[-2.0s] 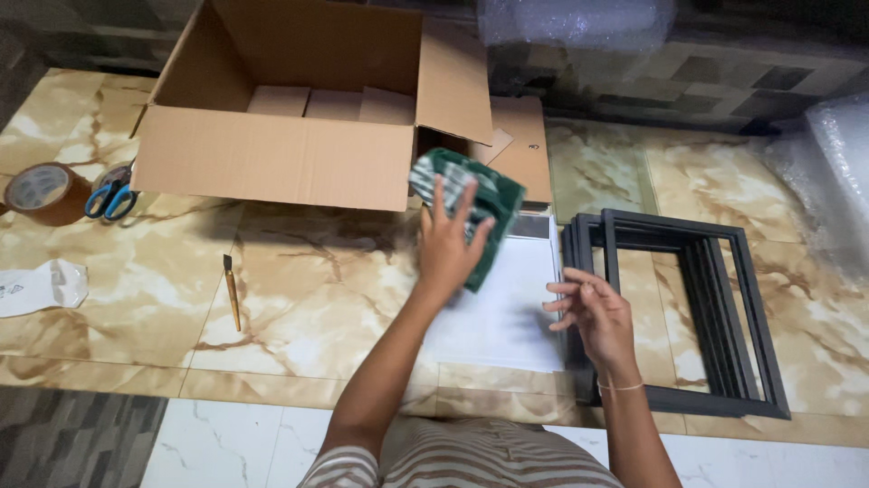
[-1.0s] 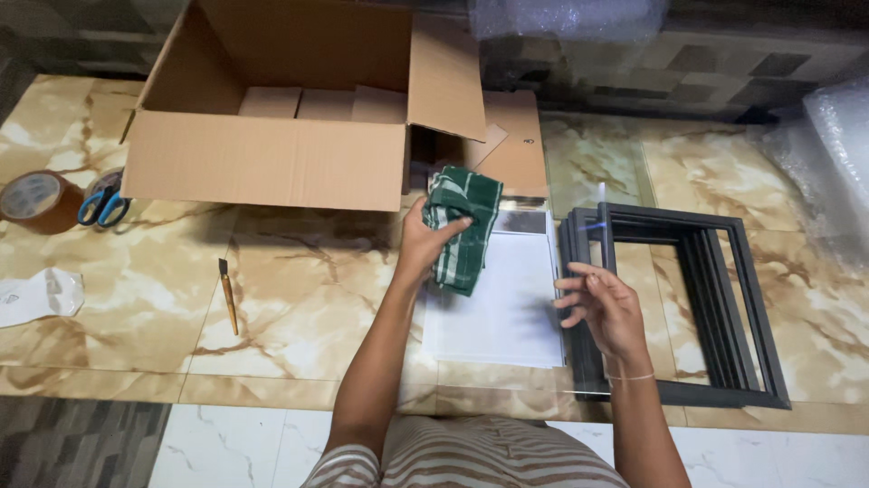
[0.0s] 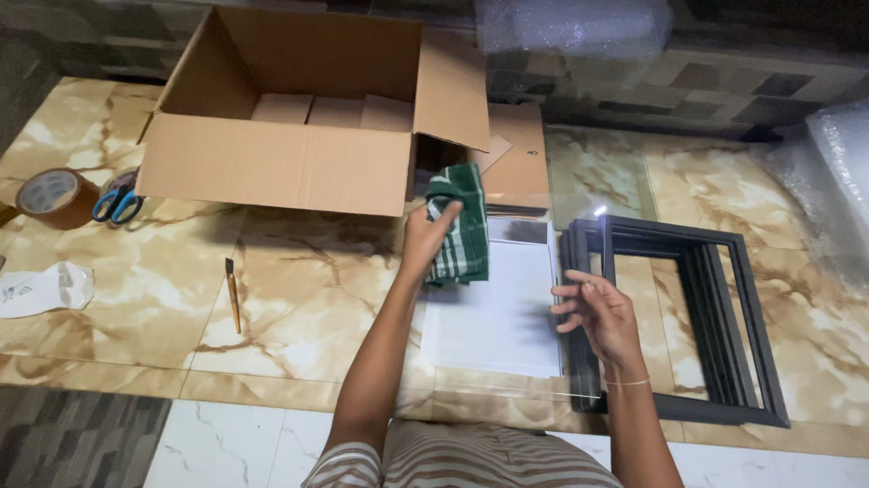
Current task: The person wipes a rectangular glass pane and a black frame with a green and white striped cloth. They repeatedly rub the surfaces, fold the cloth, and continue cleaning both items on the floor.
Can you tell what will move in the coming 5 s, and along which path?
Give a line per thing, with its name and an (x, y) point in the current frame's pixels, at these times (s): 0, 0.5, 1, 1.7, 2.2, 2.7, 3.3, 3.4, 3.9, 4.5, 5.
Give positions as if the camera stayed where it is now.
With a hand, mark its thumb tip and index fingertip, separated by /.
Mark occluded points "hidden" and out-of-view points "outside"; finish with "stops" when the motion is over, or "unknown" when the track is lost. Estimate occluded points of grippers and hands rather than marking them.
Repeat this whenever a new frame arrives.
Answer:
green and white striped cloth: (458, 225) (459, 224) (473, 271) (466, 265) (465, 241) (467, 294) (464, 226) (468, 240) (474, 278) (464, 228) (471, 308)
clear rectangular glass pane: (511, 290) (517, 299) (526, 286) (525, 290) (519, 286) (522, 267) (514, 285) (517, 282) (534, 263) (519, 276) (531, 265)
left hand: (452, 206)/(453, 219) (447, 204)/(450, 218) (473, 253)/(467, 259) (468, 250)/(462, 240) (469, 225)/(459, 220) (474, 276)/(464, 269) (471, 211)/(459, 207) (477, 224)/(465, 219) (481, 264)/(471, 250) (472, 216)/(459, 208) (478, 296)/(467, 284)
right hand: (585, 286)/(570, 273) (592, 298)/(575, 284) (608, 284)/(591, 270) (624, 275)/(599, 299) (611, 273)/(586, 297) (618, 250)/(590, 264) (604, 278)/(578, 285) (608, 274)/(580, 280) (624, 256)/(599, 257) (610, 271)/(582, 276) (625, 258)/(597, 262)

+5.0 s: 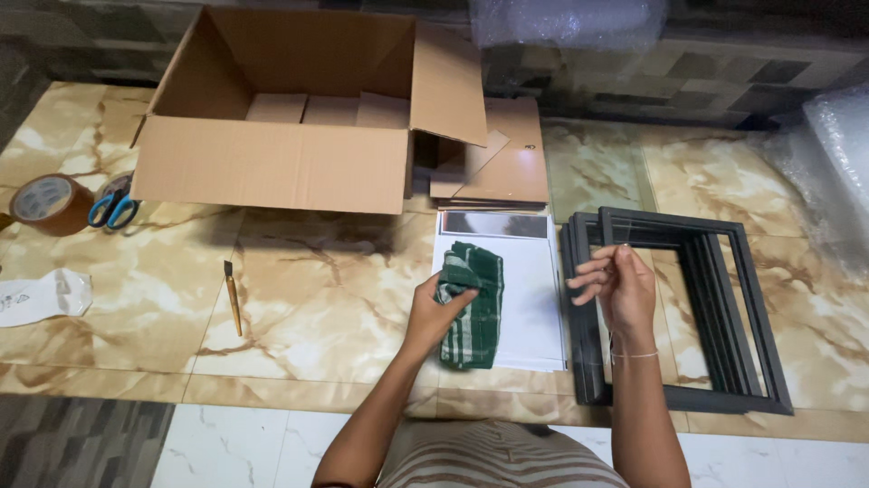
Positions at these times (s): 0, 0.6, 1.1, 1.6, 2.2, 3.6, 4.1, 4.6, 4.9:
green and white striped cloth: (471, 305) (469, 251) (470, 254) (459, 307) (459, 310) (501, 278) (527, 300) (498, 264) (496, 253)
clear rectangular glass pane: (530, 260) (525, 270) (522, 263) (511, 260) (513, 267) (547, 284) (566, 255) (539, 278) (538, 277)
left hand: (478, 292)/(467, 281) (478, 239)/(465, 228) (475, 242)/(462, 236) (468, 290)/(460, 281) (469, 289)/(458, 278) (509, 261)/(498, 253) (534, 281)/(519, 271) (509, 251)/(496, 244) (510, 240)/(494, 234)
right hand: (624, 250)/(596, 255) (622, 260)/(593, 265) (611, 255)/(585, 260) (599, 256)/(575, 262) (601, 264)/(577, 271) (650, 271)/(627, 280) (665, 244)/(638, 254) (636, 265)/(612, 275) (631, 271)/(606, 281)

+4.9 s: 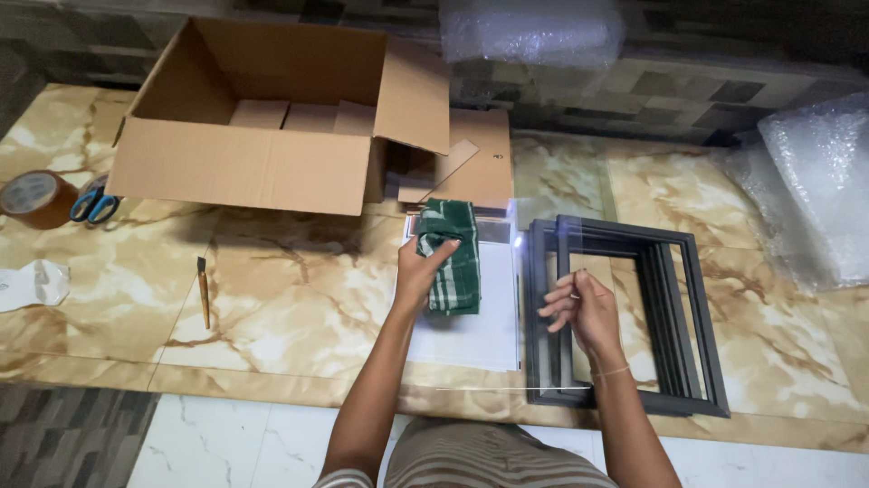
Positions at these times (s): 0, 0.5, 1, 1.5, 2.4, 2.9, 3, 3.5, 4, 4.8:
green and white striped cloth: (448, 256) (453, 263) (427, 275) (464, 219) (530, 279) (525, 271) (513, 263) (524, 226) (520, 227) (535, 215)
clear rectangular glass pane: (494, 282) (503, 258) (521, 253) (492, 273) (508, 264) (504, 259) (502, 264) (482, 271) stops
left hand: (461, 244)/(447, 238) (464, 252)/(450, 243) (435, 288)/(417, 267) (483, 245)/(491, 204) (547, 288)/(563, 284) (544, 280)/(555, 272) (538, 273)/(552, 266) (548, 238)/(558, 229) (545, 238)/(556, 228) (557, 230)/(572, 216)
right hand: (580, 277)/(558, 287) (588, 251)/(564, 260) (612, 247)/(588, 254) (575, 266)/(551, 277) (596, 257)/(584, 263) (593, 255)/(581, 259) (592, 257)/(577, 263) (567, 268)/(549, 275) stops

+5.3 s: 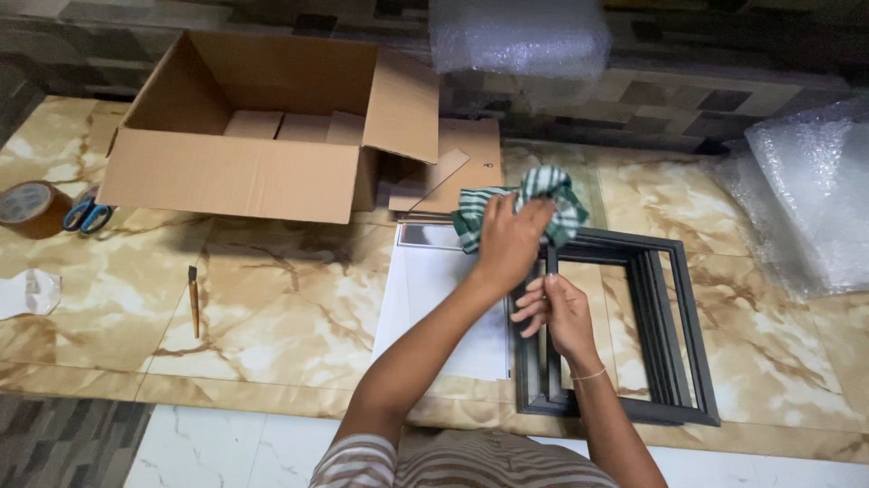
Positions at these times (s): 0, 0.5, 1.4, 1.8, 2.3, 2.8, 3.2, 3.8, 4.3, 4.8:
green and white striped cloth: (520, 213) (507, 231) (518, 323) (493, 237) (515, 336) (461, 320) (465, 332) (475, 300) (522, 302) (448, 247)
clear rectangular glass pane: (468, 279) (476, 278) (503, 268) (488, 278) (505, 269) (515, 264) (521, 263) (501, 268) (503, 268) (479, 282)
left hand: (538, 225)/(553, 208) (526, 241)/(540, 226) (530, 331)/(553, 320) (510, 248)/(526, 232) (528, 357)/(548, 335) (476, 344)/(494, 313) (490, 357)/(506, 335) (488, 315)/(512, 296) (537, 316)/(554, 303) (462, 273)/(476, 239)
right hand: (551, 277)/(531, 288) (560, 277)/(538, 287) (591, 261)/(567, 268) (577, 272)/(552, 282) (593, 260)/(570, 273) (605, 256)/(579, 268) (611, 253)/(585, 262) (592, 262)/(566, 269) (590, 265)/(577, 267) (570, 277)/(546, 284)

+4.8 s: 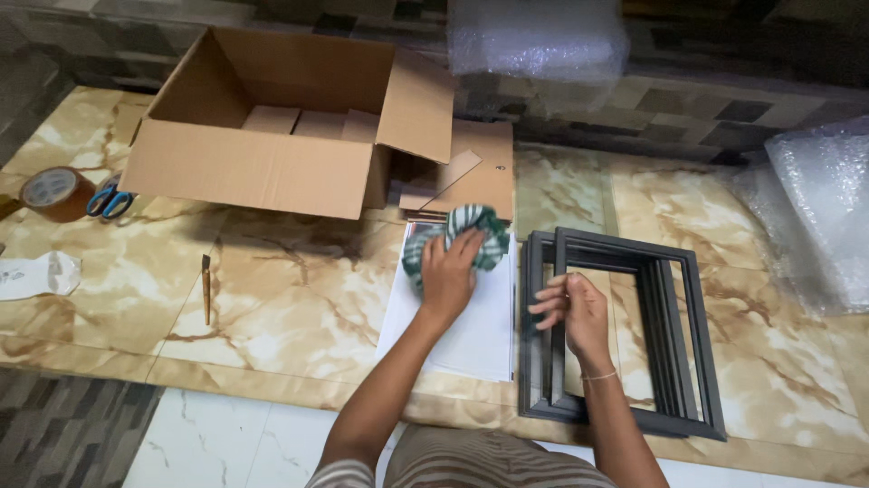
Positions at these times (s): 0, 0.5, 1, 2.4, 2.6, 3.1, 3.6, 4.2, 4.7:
green and white striped cloth: (456, 244) (522, 318) (442, 237) (498, 300) (455, 251) (481, 294) (424, 276) (468, 306) (476, 302)
clear rectangular glass pane: (486, 279) (515, 271) (477, 286) (508, 283) (491, 288) (493, 283) (499, 285) (491, 288) (503, 287)
left hand: (469, 270)/(484, 237) (538, 332)/(553, 328) (458, 264)/(468, 226) (511, 314)/(531, 301) (469, 278)/(487, 249) (492, 312)/(515, 294) (427, 261)/(398, 238) (450, 275)/(464, 261) (451, 272)/(468, 261)
right hand: (578, 278)/(553, 284) (610, 268)/(584, 274) (563, 285)/(541, 292) (602, 282)/(583, 289) (581, 286)/(557, 295) (583, 281)/(560, 287) (592, 284)/(567, 289) (579, 277)/(554, 285) (518, 302)/(517, 280)

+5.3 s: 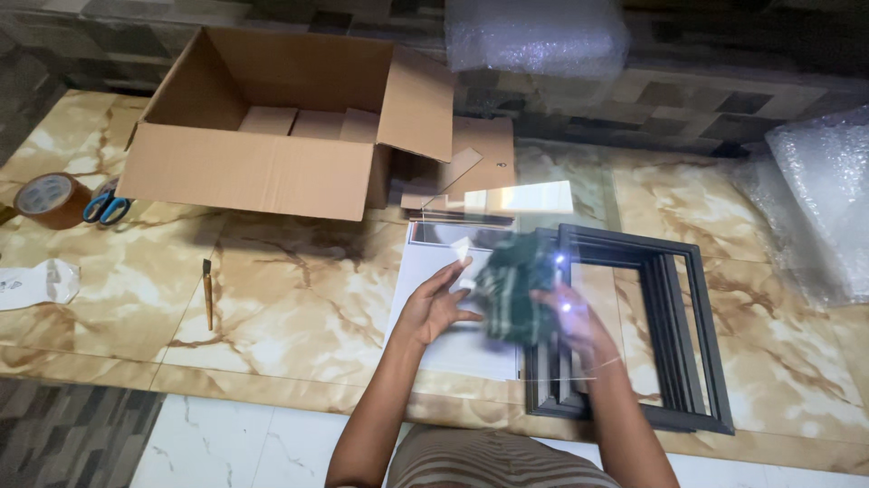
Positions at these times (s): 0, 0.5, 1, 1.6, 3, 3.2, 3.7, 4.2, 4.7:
green and white striped cloth: (519, 289) (559, 253) (542, 211) (504, 216) (560, 206) (501, 271) (516, 280) (526, 272) (536, 255)
clear rectangular glass pane: (505, 287) (499, 283) (492, 282) (492, 280) (506, 286) (497, 283) (497, 283) (489, 282) (482, 280)
left hand: (452, 274)/(467, 262) (451, 272)/(469, 259) (447, 273)/(464, 259) (449, 271)/(465, 258) (458, 275)/(474, 262) (455, 273)/(470, 258) (450, 271)/(466, 257) (441, 272)/(457, 260) (433, 272)/(450, 259)
right hand: (527, 295)/(526, 285) (563, 293)/(577, 253) (535, 253)/(537, 212) (506, 266)/(492, 216) (546, 258)/(549, 212) (512, 320)/(499, 273) (519, 324)/(507, 281) (516, 322)/(508, 278) (524, 301)/(527, 257)

